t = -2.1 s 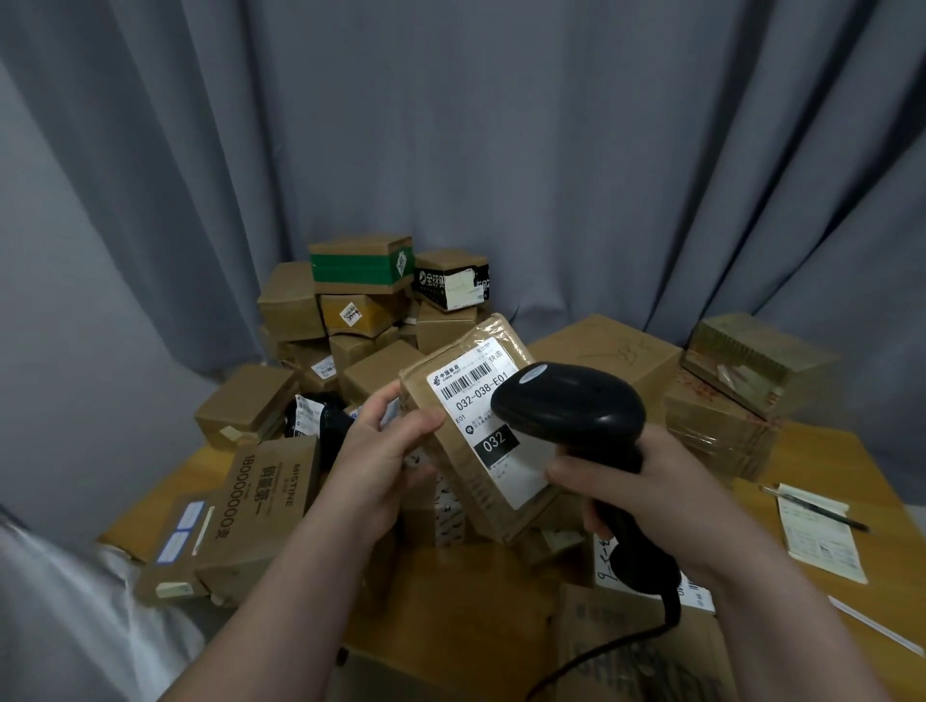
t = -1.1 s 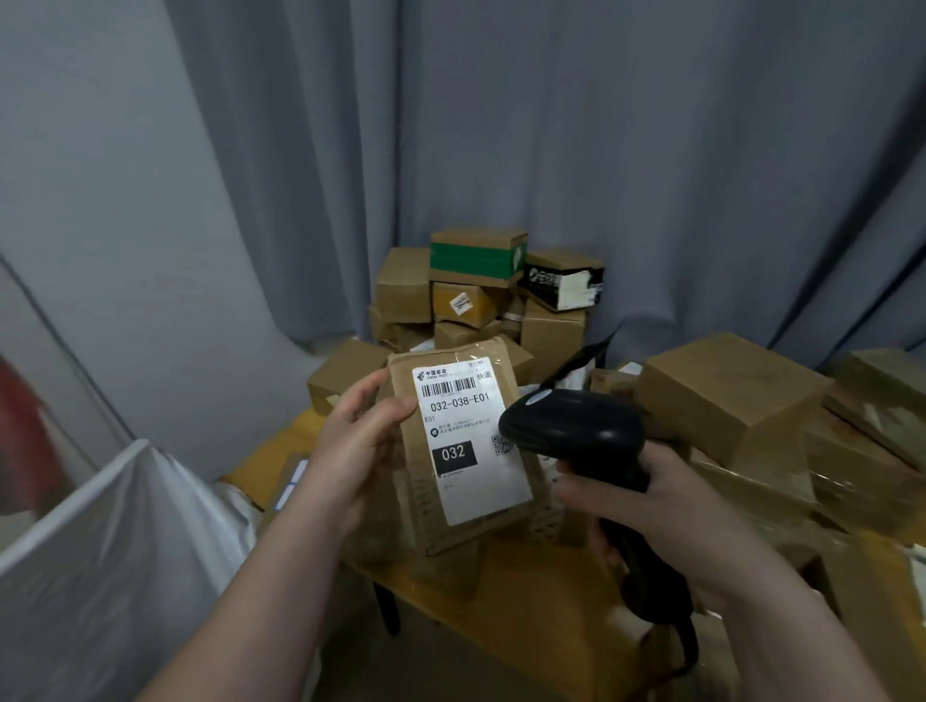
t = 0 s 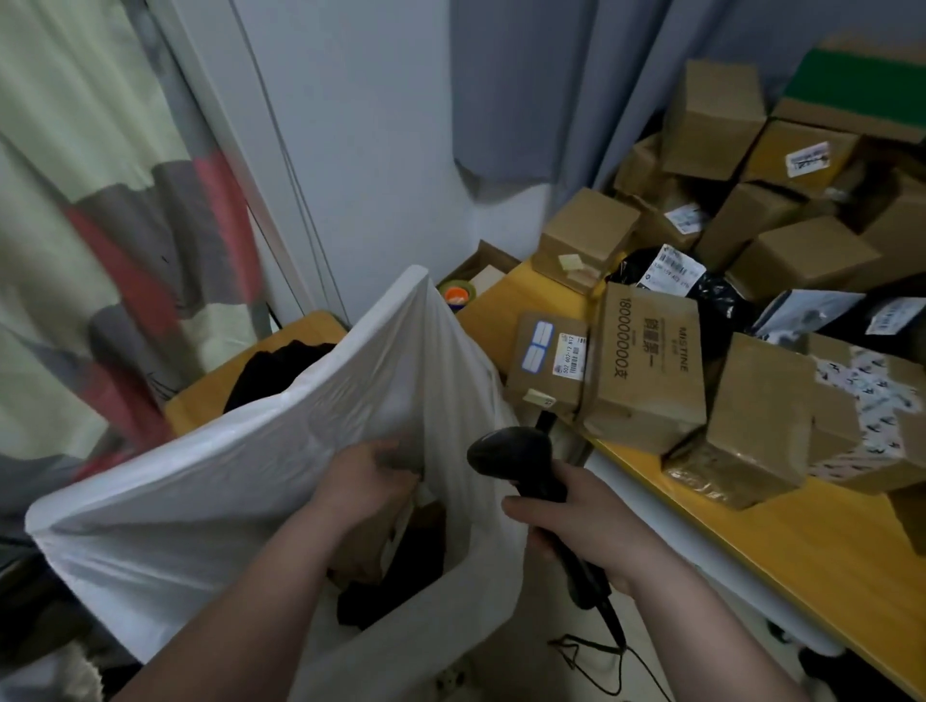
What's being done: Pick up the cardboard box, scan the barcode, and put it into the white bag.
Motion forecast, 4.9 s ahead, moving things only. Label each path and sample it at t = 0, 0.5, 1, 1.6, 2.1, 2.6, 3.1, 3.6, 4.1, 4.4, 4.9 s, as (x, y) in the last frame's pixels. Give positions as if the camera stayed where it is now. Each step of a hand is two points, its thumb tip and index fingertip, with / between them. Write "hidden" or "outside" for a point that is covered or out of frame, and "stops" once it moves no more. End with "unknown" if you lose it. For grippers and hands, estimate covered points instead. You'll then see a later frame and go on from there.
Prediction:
black barcode scanner: (535, 485) (813, 474) outside outside outside outside outside outside outside outside outside
cardboard box with 032 label: (373, 533) (439, 510) (507, 486) (507, 486) (507, 486) (507, 486) hidden hidden hidden hidden hidden
taped cardboard box marked 2-2-19: (752, 420) (752, 420) (762, 402) (799, 422) outside outside outside outside outside outside outside
left hand: (409, 475)/(400, 450) (672, 409)/(667, 372) (823, 466)/(765, 390) (865, 408)/(772, 388) outside outside outside outside outside outside outside
right hand: (502, 503)/(505, 480) (759, 492)/(764, 483) outside outside outside outside outside outside outside outside outside

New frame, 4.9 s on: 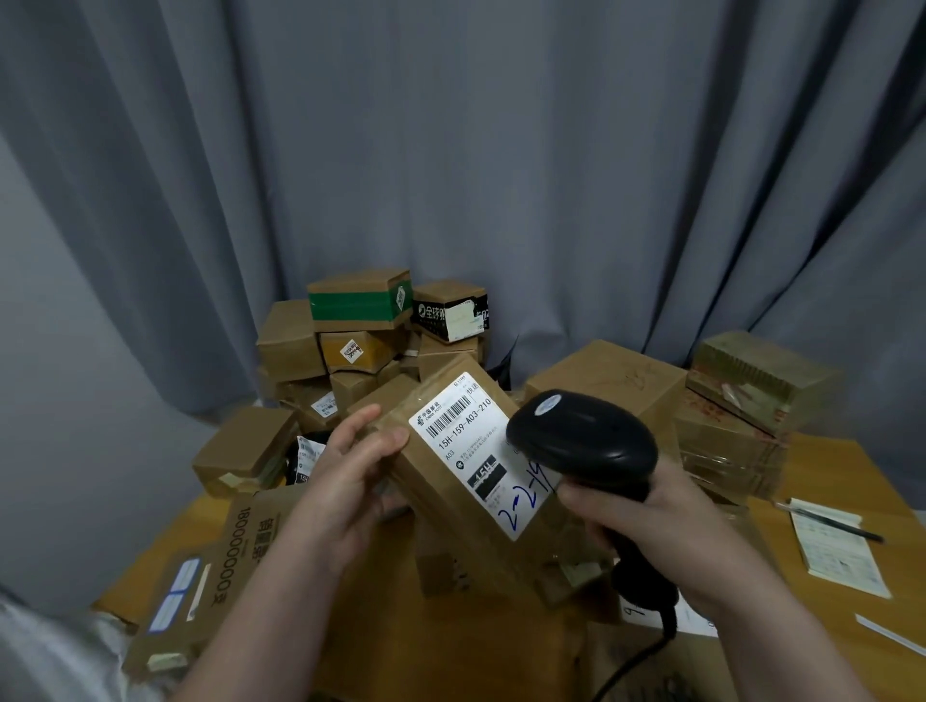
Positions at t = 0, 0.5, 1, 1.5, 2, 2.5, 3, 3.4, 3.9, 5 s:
black barcode scanner: (605, 475) (575, 504) (428, 535) (120, 607) outside (69, 694) (295, 591) (316, 594) (291, 610) (207, 597)
taped cardboard box marked 2-2-19: (470, 466) (435, 485) (278, 521) outside outside outside hidden hidden hidden hidden
MISTINE printed cardboard box: (258, 543) (258, 543) (258, 543) (258, 543) (258, 543) (258, 543) (211, 570) (235, 568) (221, 569) (116, 559)
left hand: (413, 441)/(396, 402) (386, 458)/(369, 414) (245, 495)/(241, 450) outside outside outside/(32, 653) (215, 619)/(223, 570) (256, 593)/(239, 569) (253, 617)/(218, 567) (54, 623)/(99, 555)
right hand: (553, 493)/(552, 468) (521, 530)/(514, 488) (385, 565)/(379, 510) (70, 654)/(67, 637) outside outside (257, 610)/(271, 591) (282, 606)/(285, 584) (253, 638)/(252, 610) (150, 608)/(185, 564)

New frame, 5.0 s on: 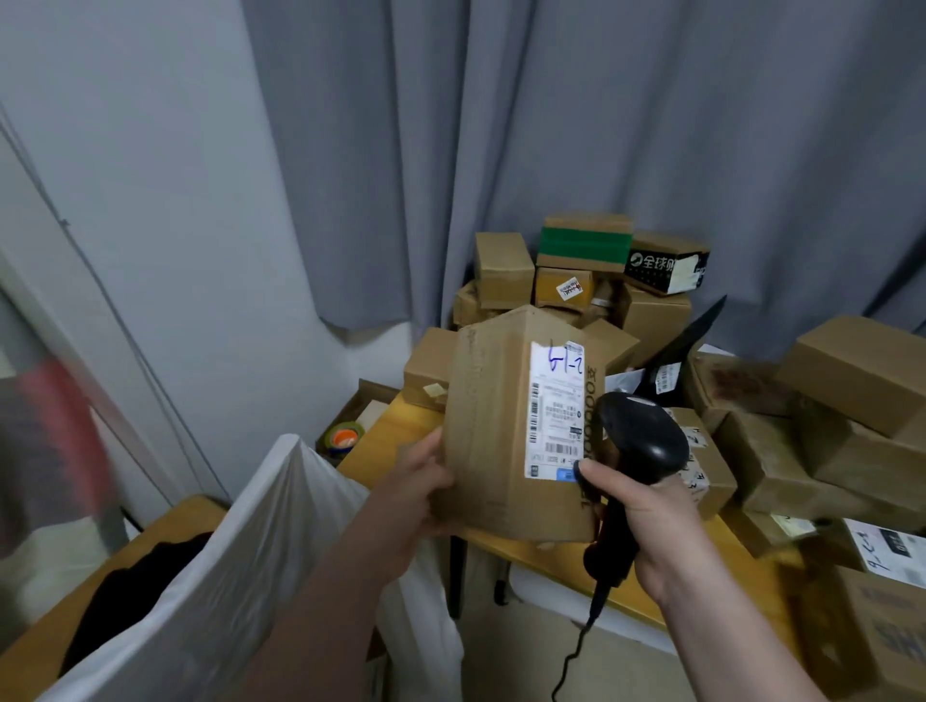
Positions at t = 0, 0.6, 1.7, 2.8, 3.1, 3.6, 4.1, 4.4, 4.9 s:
black barcode scanner: (629, 466) (648, 466) (595, 468) (439, 546) (442, 533) (438, 488) (436, 493) (464, 482) (552, 452)
MISTINE printed cardboard box: (521, 424) (529, 422) (443, 389) (329, 620) (344, 589) (350, 584) (324, 623) outside outside
small cardboard box with blue stickers: (426, 487) (426, 487) (426, 487) (426, 487) (420, 520) (428, 531) (420, 548) (422, 547) (464, 476)
left hand: (458, 467)/(466, 422) (497, 483)/(486, 421) (411, 446)/(418, 402) (315, 660)/(292, 555) (340, 642)/(297, 549) (351, 612)/(309, 540) (319, 634)/(296, 561) (364, 556)/(338, 507) (423, 480)/(433, 478)
right hand: (575, 466)/(586, 438) (594, 459)/(606, 428) (543, 482)/(530, 441) (404, 565)/(411, 570) (409, 548)/(415, 536) (412, 520)/(433, 484) (416, 523)/(433, 492) (433, 504)/(449, 483) (516, 439)/(514, 438)

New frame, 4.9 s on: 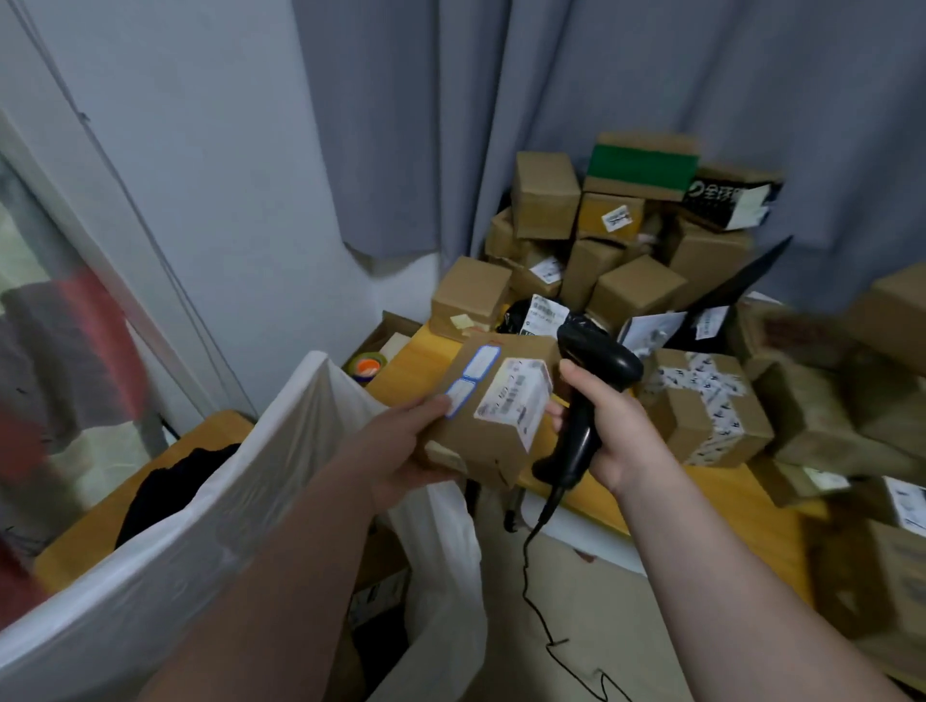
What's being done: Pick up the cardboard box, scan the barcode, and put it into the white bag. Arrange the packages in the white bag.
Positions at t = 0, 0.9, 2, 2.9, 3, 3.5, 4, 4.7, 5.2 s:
black barcode scanner: (590, 384) (681, 371) (669, 392) (544, 422) (521, 435) (537, 442) (588, 438) stops
small cardboard box with blue stickers: (492, 405) (556, 375) (505, 328) (406, 451) (374, 509) (367, 518) (360, 527) stops
large white bag: (275, 557) (275, 557) (275, 557) (275, 557) (275, 557) (275, 557) (275, 557) (275, 557) (319, 632)
left hand: (453, 402)/(463, 402) (512, 384)/(558, 393) (489, 358)/(484, 323) (382, 430)/(380, 397) (364, 465)/(360, 425) (398, 476)/(390, 439) (478, 499)/(469, 473) (444, 656)/(407, 622) outside
right hand: (554, 367)/(550, 367) (636, 369)/(629, 341) (623, 415)/(634, 387) (525, 453)/(543, 452) (506, 467)/(517, 463) (530, 478)/(532, 456) (572, 463)/(604, 421) (490, 583)/(468, 577) (529, 590)/(518, 592)

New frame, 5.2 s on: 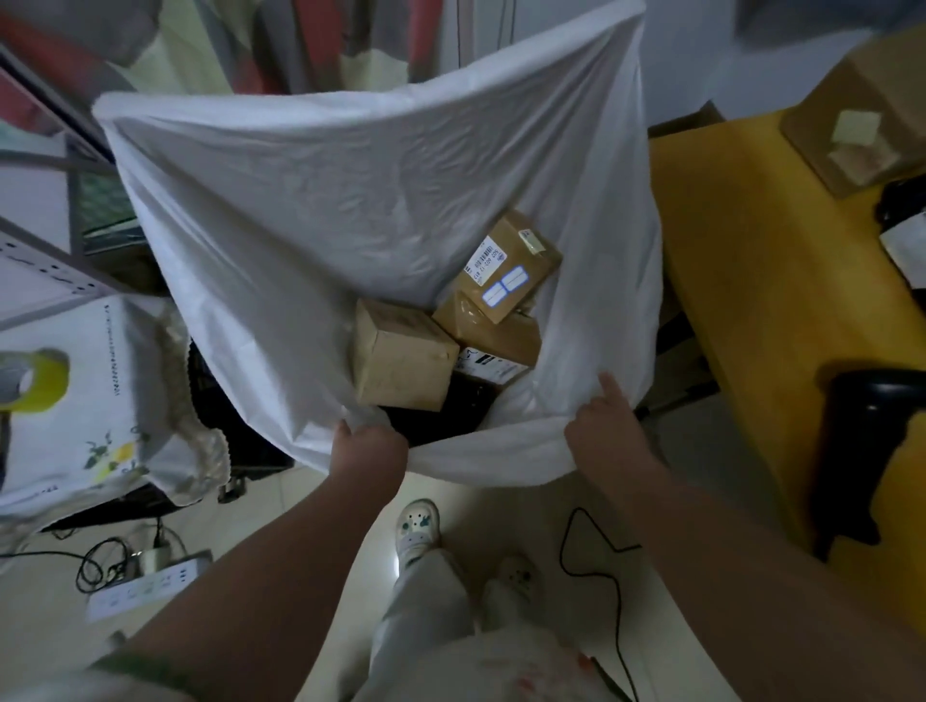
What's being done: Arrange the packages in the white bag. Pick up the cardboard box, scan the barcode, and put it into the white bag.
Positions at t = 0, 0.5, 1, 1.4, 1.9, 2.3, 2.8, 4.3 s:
black barcode scanner: (865, 434) (865, 434) (865, 434) (865, 434) (865, 434) (865, 434) (909, 436) outside
large white bag: (398, 268) (408, 288) (415, 347) (421, 343) (423, 361) (425, 333) (628, 229) (628, 229)
left hand: (383, 450)/(392, 441) (302, 334)/(317, 338) (87, 172)/(156, 190) (15, 188)/(94, 194) (290, 526)/(326, 499) (429, 464)/(452, 432) (888, 442)/(868, 405) outside
right hand: (621, 478)/(610, 469) (607, 262)/(580, 270) (752, 110)/(715, 115) (803, 72)/(754, 60) (667, 421)/(647, 387) (713, 451)/(689, 411) (918, 485)/outside outside

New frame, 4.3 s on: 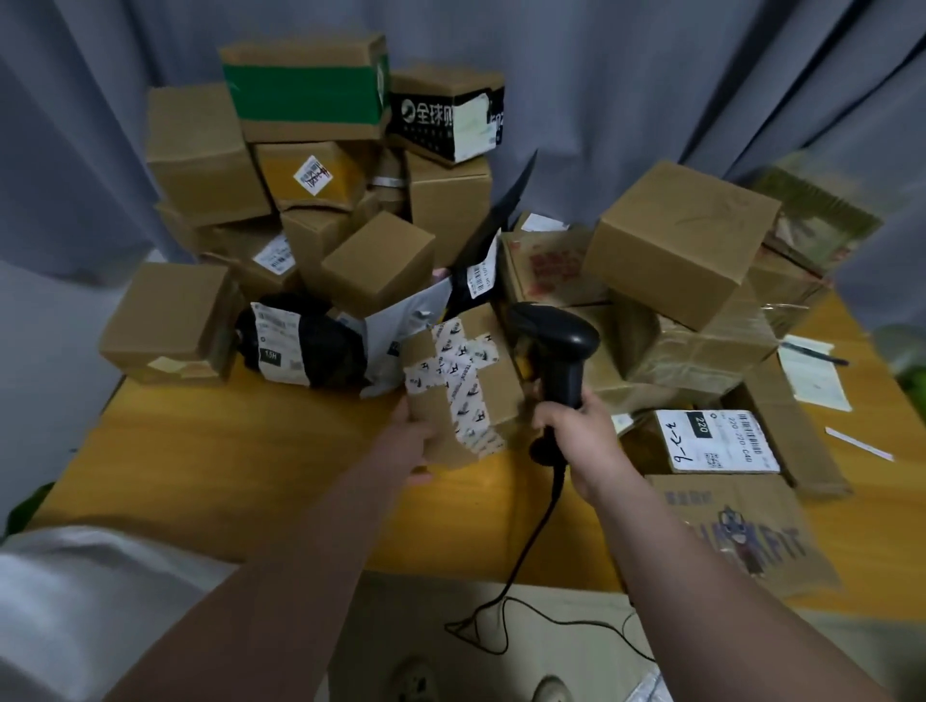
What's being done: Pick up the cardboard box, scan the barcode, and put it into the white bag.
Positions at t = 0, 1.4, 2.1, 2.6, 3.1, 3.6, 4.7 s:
black barcode scanner: (558, 365) (627, 364) (731, 312) (717, 383) (711, 458) (583, 600) (544, 694)
cardboard box with white patterned tape cross: (463, 386) (480, 383) (512, 340) (444, 310) (379, 421) (151, 582) hidden
left hand: (434, 428)/(419, 393) (408, 414)/(465, 412) (470, 407)/(448, 349) (450, 410)/(365, 341) (427, 543)/(274, 472) outside outside
right hand: (528, 423)/(530, 392) (578, 427)/(588, 408) (688, 401)/(690, 358) (744, 474)/(712, 412) (743, 574)/(756, 566) outside outside

